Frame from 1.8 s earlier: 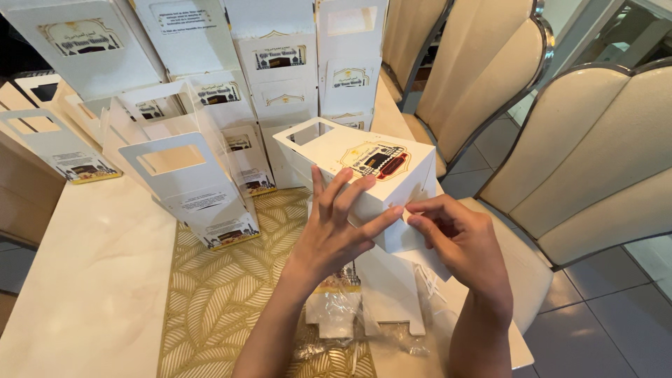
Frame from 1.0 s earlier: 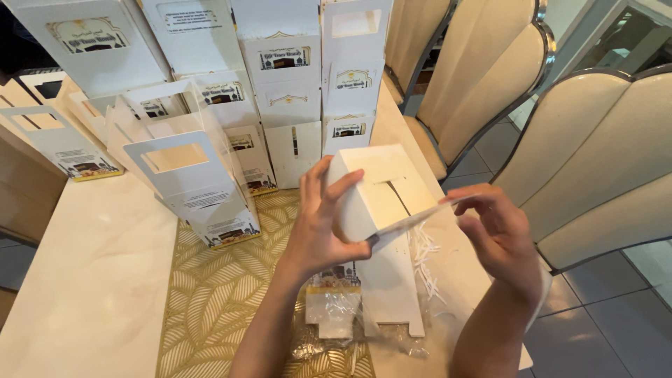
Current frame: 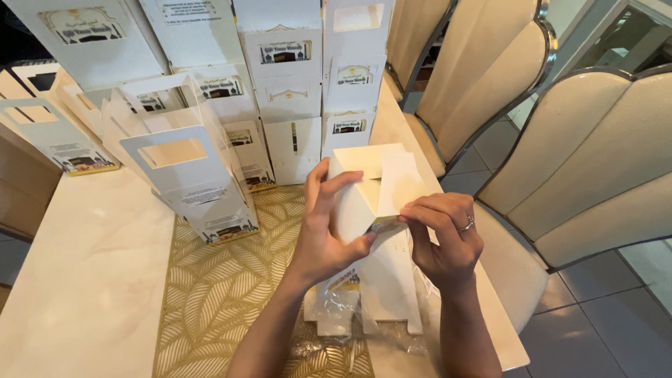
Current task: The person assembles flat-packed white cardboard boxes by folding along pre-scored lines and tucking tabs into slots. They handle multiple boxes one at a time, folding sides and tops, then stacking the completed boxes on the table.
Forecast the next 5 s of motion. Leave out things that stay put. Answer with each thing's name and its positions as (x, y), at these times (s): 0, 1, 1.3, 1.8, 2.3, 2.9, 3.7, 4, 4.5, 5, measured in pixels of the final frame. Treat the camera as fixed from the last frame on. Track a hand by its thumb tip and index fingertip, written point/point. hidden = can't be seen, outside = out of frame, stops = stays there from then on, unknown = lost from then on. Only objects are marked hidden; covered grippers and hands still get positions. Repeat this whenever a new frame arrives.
white cardboard gift box with handle cutouts: (370, 197) (377, 197) (380, 216) (388, 222) (386, 217) (387, 211) (371, 183) (365, 171) stops
left hand: (378, 239)/(357, 173) (377, 250)/(383, 193) (380, 278)/(401, 208) (385, 282)/(406, 214) (385, 277)/(404, 211) (389, 274)/(406, 198) (368, 247)/(361, 179) (373, 242)/(373, 191) (374, 243)/(385, 204) (375, 250)/(387, 208)
right hand: (398, 210)/(408, 209) (412, 216)/(422, 202) (419, 210)/(424, 204) (414, 212)/(420, 208) (425, 208)/(427, 202) (454, 202)/(458, 202) (459, 199)/(442, 191) (420, 199)/(429, 188) (406, 202)/(420, 198) (410, 203)/(413, 193)

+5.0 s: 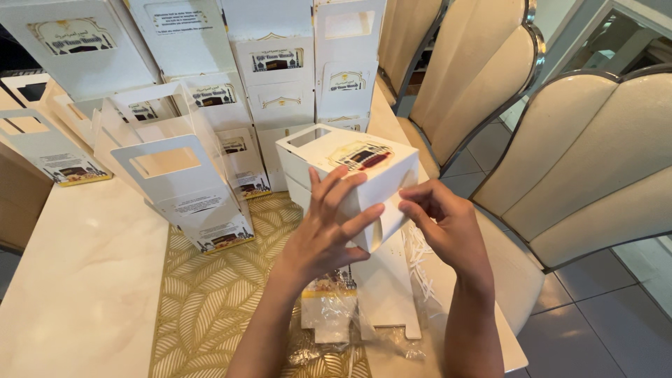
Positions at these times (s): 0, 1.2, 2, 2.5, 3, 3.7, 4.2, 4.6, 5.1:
white cardboard gift box with handle cutouts: (355, 176) (347, 169) (327, 83) (164, 24) (169, 49) (143, 118) (139, 116) (142, 118) (140, 126)
left hand: (369, 252)/(378, 210) (259, 207)/(318, 204) (229, 235)/(195, 186) (105, 178)/(100, 155) (112, 190)/(86, 164) (99, 183)/(54, 142) (92, 171)/(69, 143) (95, 174)/(95, 169) (93, 179)/(93, 179)
right hand: (403, 205)/(406, 195) (434, 249)/(395, 159) (296, 170)/(298, 121) (159, 108)/(164, 53) (190, 122)/(189, 65) (163, 145)/(163, 89) (162, 147)/(174, 126) (161, 134)/(178, 122) (161, 127)/(182, 118)

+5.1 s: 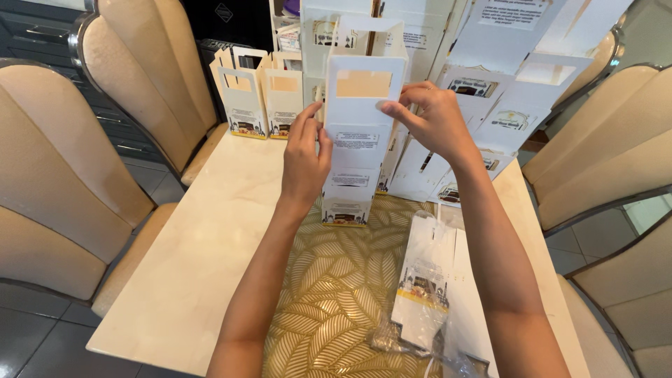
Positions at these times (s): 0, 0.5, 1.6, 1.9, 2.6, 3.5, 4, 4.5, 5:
white foldable cardboard gift box: (460, 286) (460, 286) (470, 292) (470, 289) (566, 269) (562, 197) (558, 191) (569, 203) (579, 214)
left hand: (324, 130)/(323, 131) (328, 154)/(304, 122) (477, 301)/(469, 264) (486, 298)/(475, 259) (519, 268)/(492, 217) (522, 194)/(510, 181) (472, 191)/(501, 201) (500, 217)/(519, 220) (524, 236)/(536, 191)
right hand: (385, 108)/(395, 106) (412, 120)/(418, 97) (490, 285)/(507, 289) (494, 278)/(503, 280) (594, 295)/(589, 272) (585, 221)/(596, 199) (587, 219)/(628, 197) (556, 221)/(587, 199) (545, 226)/(579, 206)

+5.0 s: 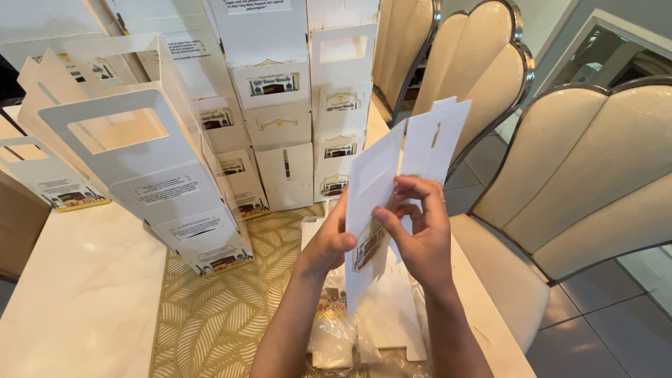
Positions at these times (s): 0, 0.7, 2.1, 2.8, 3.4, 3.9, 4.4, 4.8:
white foldable cardboard gift box: (394, 194) (399, 208) (383, 187) (392, 194) (419, 199) (410, 242) (383, 239) (377, 238)
left hand: (348, 240)/(368, 176) (370, 290)/(381, 184) (322, 184)/(325, 188) (353, 210)/(300, 157) (371, 242)/(409, 202) (378, 291)/(346, 181) (357, 251)/(373, 211) (351, 236)/(356, 176)
right hand: (378, 213)/(398, 182) (401, 218)/(417, 198) (430, 200)/(470, 162) (457, 201)/(452, 190) (502, 205)/(521, 164) (478, 230)/(454, 194) (431, 276)/(432, 206) (407, 298)/(406, 234)

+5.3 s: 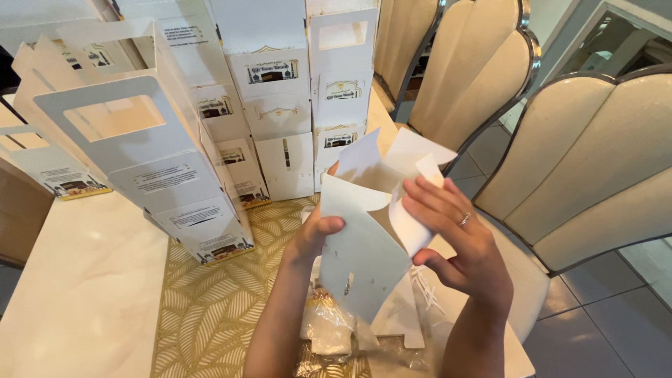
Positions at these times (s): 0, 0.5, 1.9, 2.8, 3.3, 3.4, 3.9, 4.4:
white foldable cardboard gift box: (376, 226) (375, 233) (363, 237) (357, 240) (349, 257) (344, 274) (338, 248) (355, 255)
left hand: (337, 225)/(350, 161) (338, 221)/(361, 171) (320, 200)/(341, 195) (317, 213)/(335, 176) (316, 262)/(344, 176) (327, 282)/(358, 187) (282, 204)/(319, 171) (311, 183)/(342, 171)
right hand: (408, 264)/(410, 203) (430, 265)/(406, 207) (404, 225)/(407, 216) (416, 233)/(416, 224) (389, 312)/(382, 261) (385, 346)/(369, 272) (434, 227)/(447, 160) (409, 228)/(403, 168)

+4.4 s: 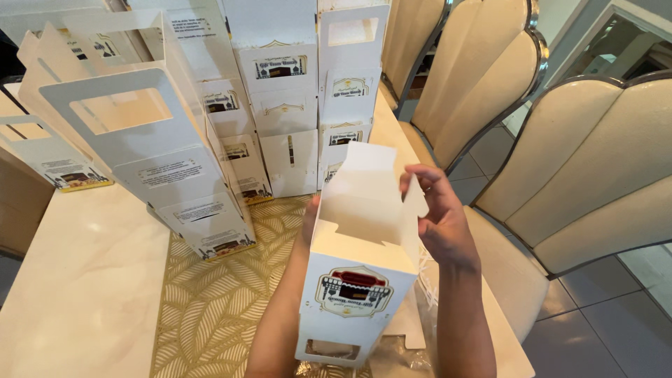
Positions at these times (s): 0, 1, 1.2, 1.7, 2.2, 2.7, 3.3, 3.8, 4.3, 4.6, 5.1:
white foldable cardboard gift box: (359, 254) (386, 189) (398, 190) (393, 191) (390, 190) (389, 189) (391, 186) (387, 184) (378, 180) (385, 192) (386, 190)
left hand: (317, 181)/(347, 170) (369, 241)/(366, 187) (382, 248)/(376, 194) (387, 238)/(372, 182) (391, 246)/(377, 185) (386, 246)/(368, 187) (386, 245)/(367, 189) (380, 246)/(367, 190) (370, 247)/(354, 180) (385, 261)/(398, 199) (382, 253)/(399, 208)
right hand: (416, 228)/(410, 168) (424, 218)/(436, 207) (422, 202)/(452, 191) (397, 215)/(406, 214) (396, 226)/(396, 230) (414, 211)/(421, 216) (427, 209)/(438, 207) (441, 196)/(442, 206) (430, 201)/(427, 198) (411, 209)/(416, 184) (434, 208)/(445, 203)

